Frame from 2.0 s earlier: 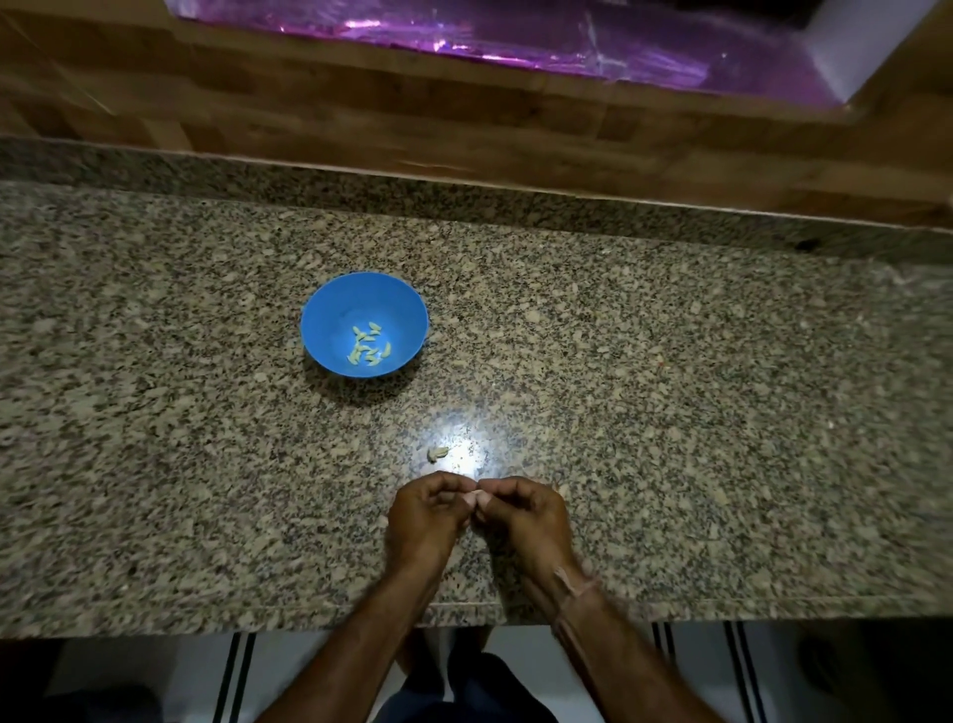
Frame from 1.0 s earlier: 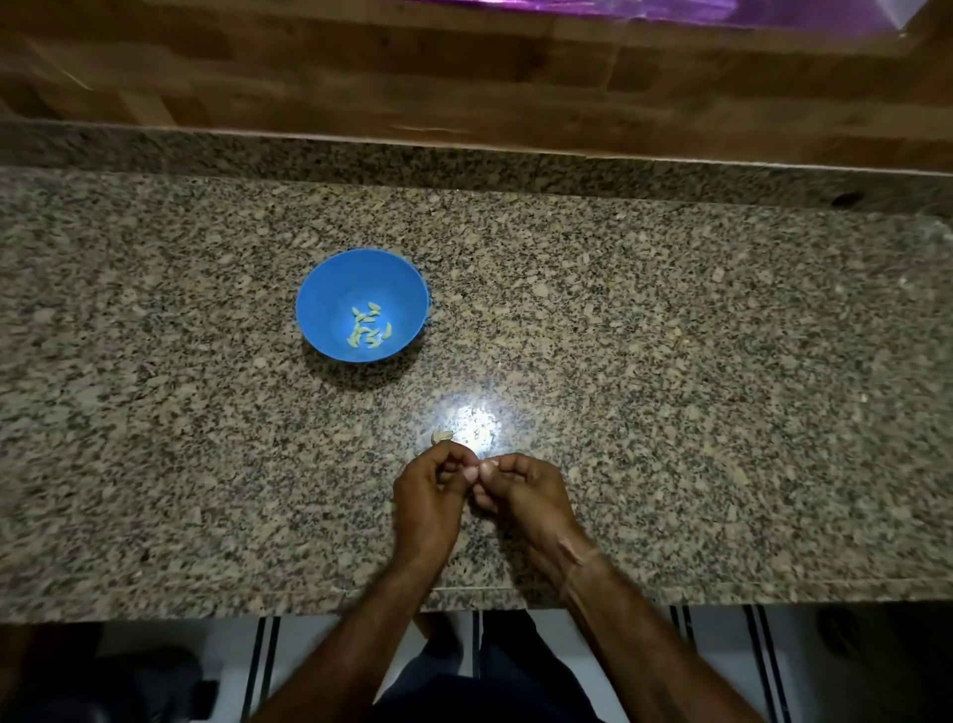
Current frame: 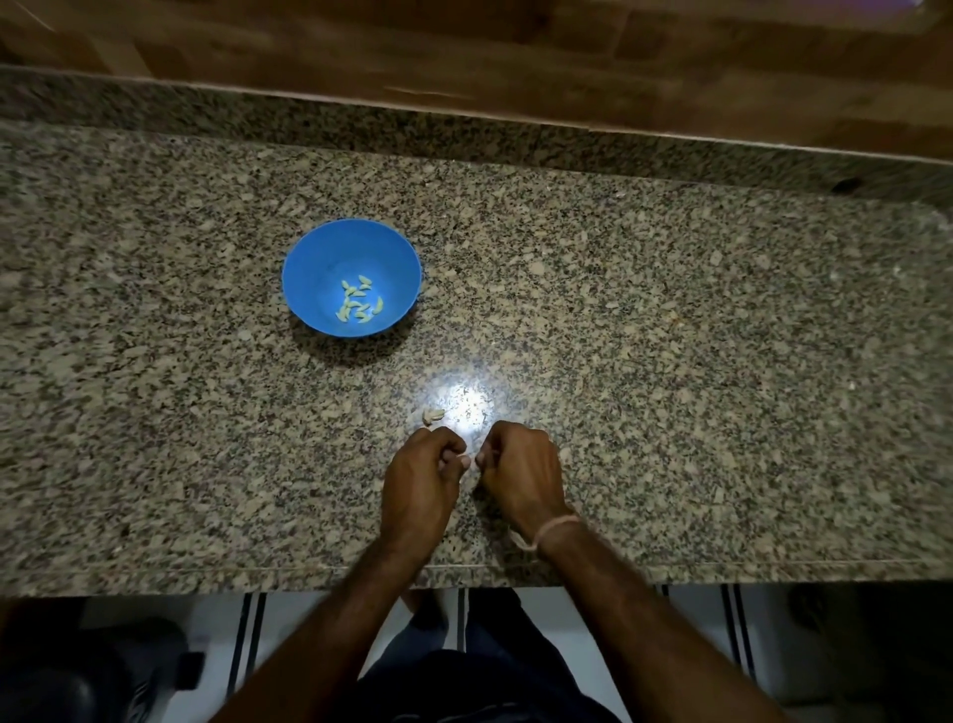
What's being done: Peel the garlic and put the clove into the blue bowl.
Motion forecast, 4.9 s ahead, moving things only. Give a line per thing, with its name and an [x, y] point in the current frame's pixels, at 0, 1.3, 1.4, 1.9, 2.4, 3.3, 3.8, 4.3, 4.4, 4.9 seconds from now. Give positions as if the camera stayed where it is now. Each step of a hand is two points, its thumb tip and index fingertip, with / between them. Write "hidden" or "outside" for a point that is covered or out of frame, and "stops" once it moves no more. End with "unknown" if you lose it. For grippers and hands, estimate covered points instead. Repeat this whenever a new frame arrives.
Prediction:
small garlic clove: [466, 456] [468, 451] [468, 448] [471, 440] [457, 431] [480, 447] [483, 444] [489, 432] [489, 434] [486, 442]
left hand: [451, 454]/[462, 453] [462, 444]/[472, 460] [460, 446]/[474, 462] [459, 430]/[463, 455] [452, 426]/[453, 452] [474, 443]/[476, 470] [474, 443]/[481, 469] [471, 433]/[470, 454] [474, 434]/[475, 458] [477, 440]/[480, 462]
right hand: [492, 456]/[486, 461] [476, 450]/[477, 453] [485, 446]/[477, 452] [479, 440]/[477, 442] [501, 438]/[480, 422] [486, 439]/[494, 465] [493, 428]/[500, 460] [493, 427]/[498, 456] [491, 428]/[495, 458] [495, 434]/[499, 465]

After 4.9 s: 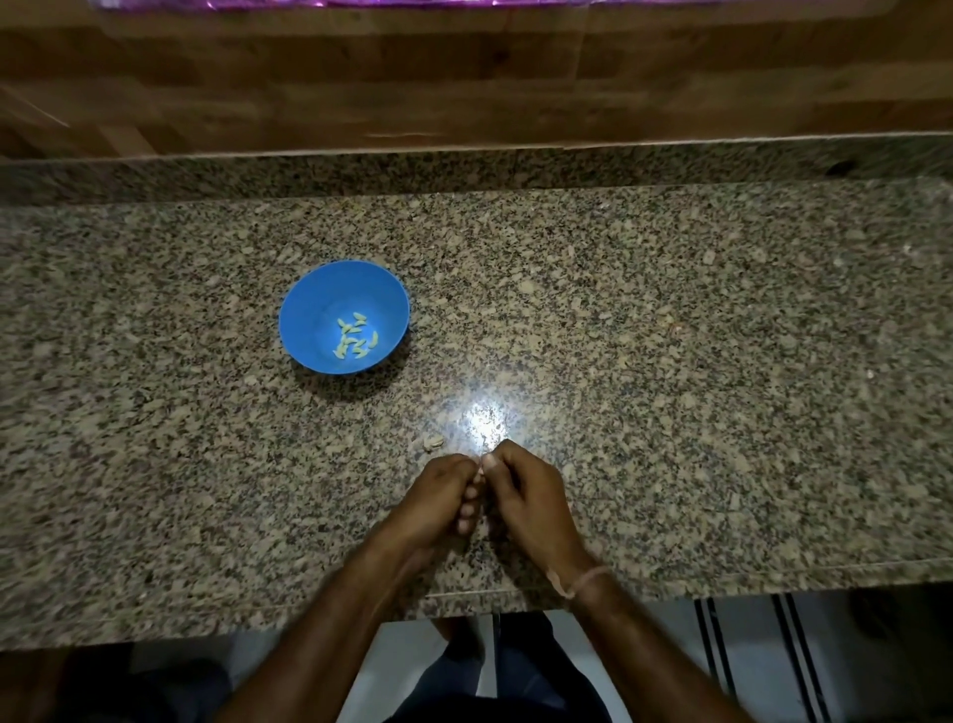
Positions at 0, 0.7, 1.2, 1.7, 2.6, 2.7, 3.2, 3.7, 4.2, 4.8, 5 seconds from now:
right hand: [489, 457]/[496, 487] [491, 447]/[485, 479] [483, 468]/[483, 474] [489, 470]/[493, 479] [484, 469]/[481, 472] [481, 467]/[480, 471] [478, 473]/[474, 460] [493, 457]/[479, 459] [487, 450]/[481, 473] [487, 456]/[481, 472] [490, 459]/[487, 469]

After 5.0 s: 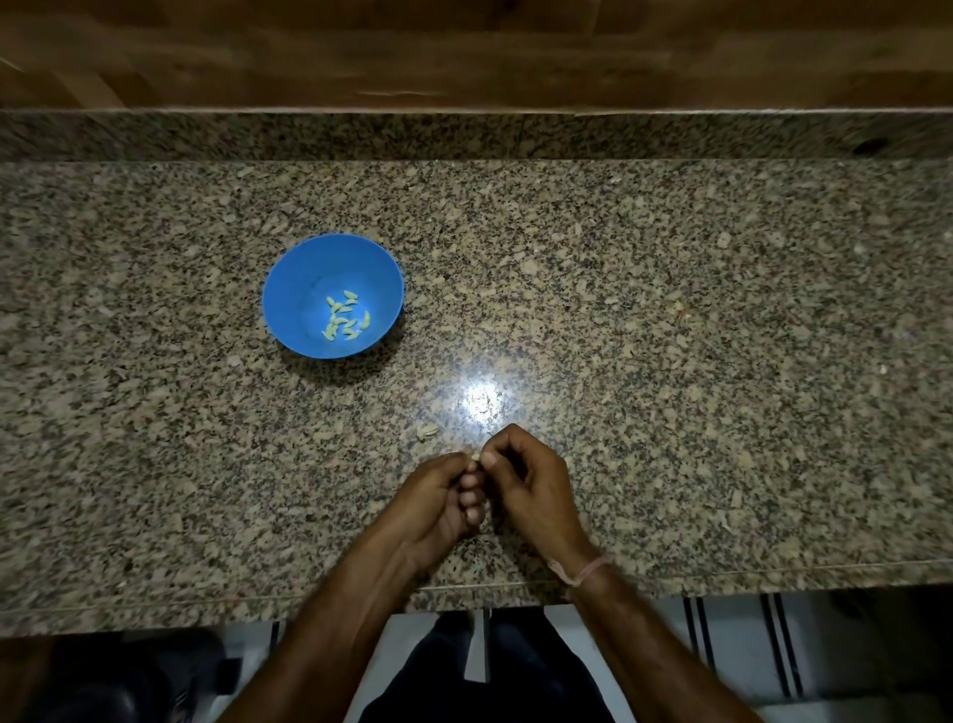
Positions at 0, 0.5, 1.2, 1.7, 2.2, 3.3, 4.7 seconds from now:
small garlic clove: [476, 456] [488, 449] [480, 455] [414, 457] hidden hidden hidden
garlic skin scraps: hidden hidden hidden [480, 426] [480, 426] hidden [457, 523]
left hand: [474, 463]/[472, 471] [471, 463]/[472, 461] [474, 451]/[481, 445] [400, 461]/[414, 451] [476, 510]/[469, 481] [431, 480]/[446, 463] [432, 548]/[454, 548]
right hand: [488, 451]/[484, 462] [495, 449]/[489, 447] [482, 445]/[479, 459] [491, 471]/[480, 454] [641, 505]/[706, 488] [480, 476]/[464, 423] [475, 539]/[480, 552]

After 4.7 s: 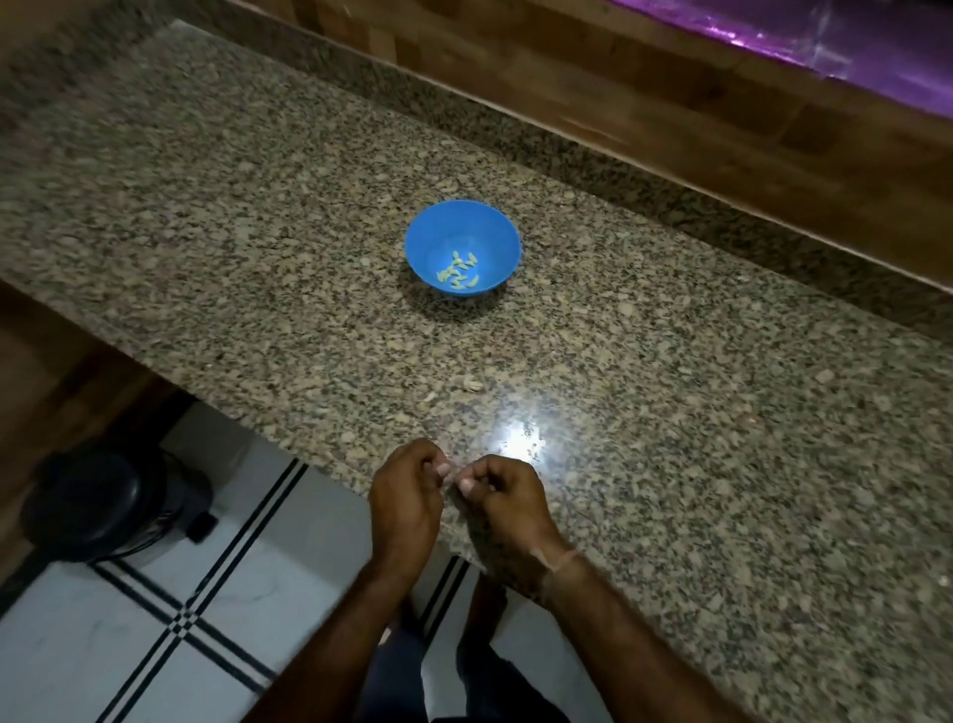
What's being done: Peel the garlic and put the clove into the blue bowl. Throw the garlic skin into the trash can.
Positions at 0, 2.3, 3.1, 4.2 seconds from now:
left hand: [424, 468]/[442, 475] [9, 478]/[28, 475] [68, 432]/[80, 405] [428, 316]/[431, 316]
right hand: [461, 482]/[459, 492] [28, 474]/[40, 500] [80, 423]/[89, 429] [462, 408]/[486, 367]

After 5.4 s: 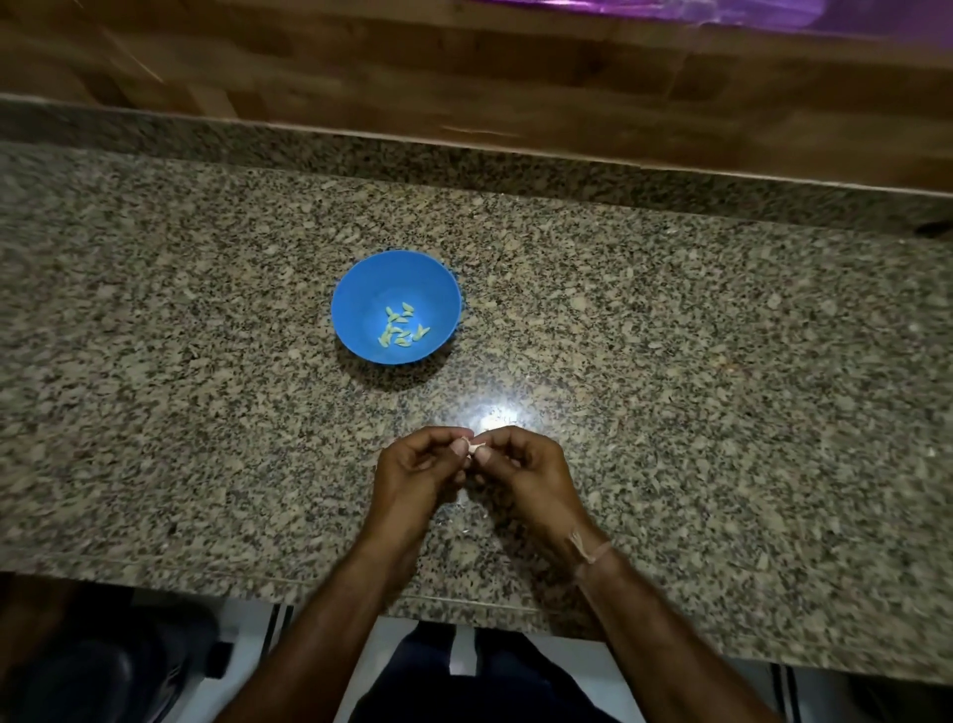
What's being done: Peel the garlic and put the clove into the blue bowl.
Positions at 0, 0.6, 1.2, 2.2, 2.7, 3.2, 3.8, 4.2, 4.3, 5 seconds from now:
unpeeled garlic piece: [471, 446] [487, 445] [488, 456] [483, 455] [461, 440] [444, 452] stops
thin garlic clove: hidden hidden hidden hidden [507, 503] [507, 503] [507, 503] [500, 482] [493, 459] [486, 455]
pale garlic clove: hidden hidden hidden hidden [519, 490] hidden hidden hidden hidden [509, 512]
left hand: [464, 443]/[471, 437] [484, 443]/[490, 437] [488, 453]/[487, 449] [481, 459]/[484, 455] [473, 453]/[458, 432] [484, 514]/[473, 495] [490, 527]/[488, 500] [497, 480]/[498, 483] [486, 460]/[491, 455] [487, 514]/[488, 502]
right hand: [477, 453]/[473, 450] [495, 447]/[492, 445] [495, 461]/[492, 466] [494, 453]/[492, 468] [529, 489]/[522, 500] [535, 516]/[531, 531] [533, 522]/[529, 532] [533, 521]/[531, 525] [526, 505]/[522, 510] [517, 507]/[517, 517]

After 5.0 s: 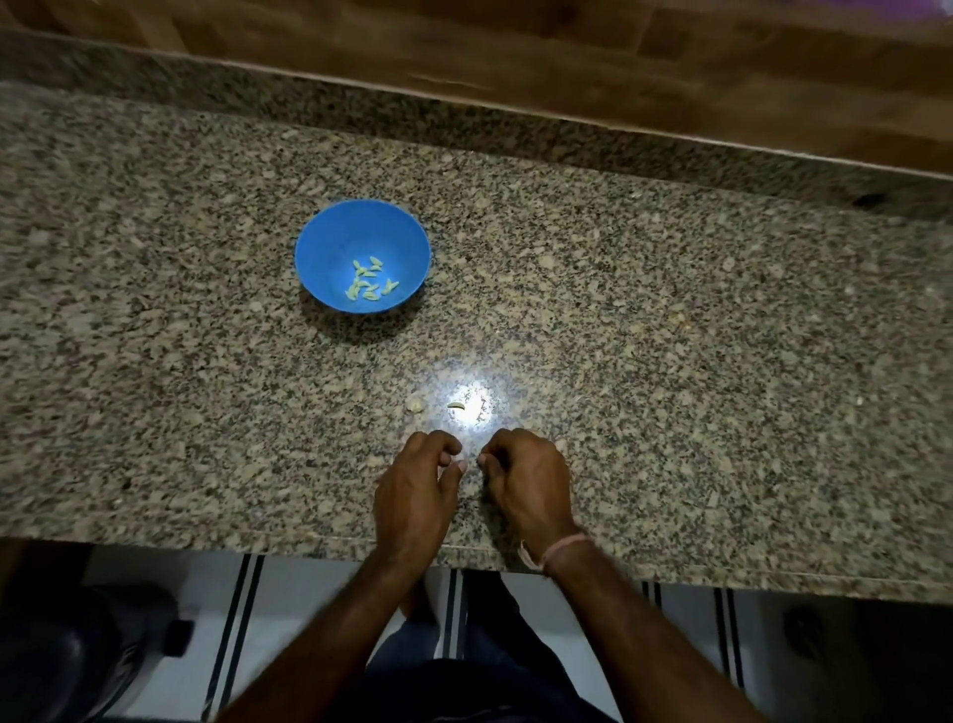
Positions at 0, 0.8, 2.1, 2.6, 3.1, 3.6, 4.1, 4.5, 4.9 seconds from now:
left hand: [457, 462]/[459, 449] [458, 467]/[461, 461] [457, 444]/[454, 468] [459, 443]/[459, 465] [464, 441]/[464, 458] [466, 437]/[469, 447] [462, 445]/[466, 474] [463, 443]/[471, 445] [465, 450]/[473, 455]
right hand: [487, 454]/[487, 464] [490, 454]/[496, 457] [477, 440]/[481, 471] [479, 437]/[485, 465] [475, 437]/[472, 453] [482, 432]/[484, 462] [488, 432]/[499, 467] [484, 443]/[476, 450] [483, 445]/[475, 451]

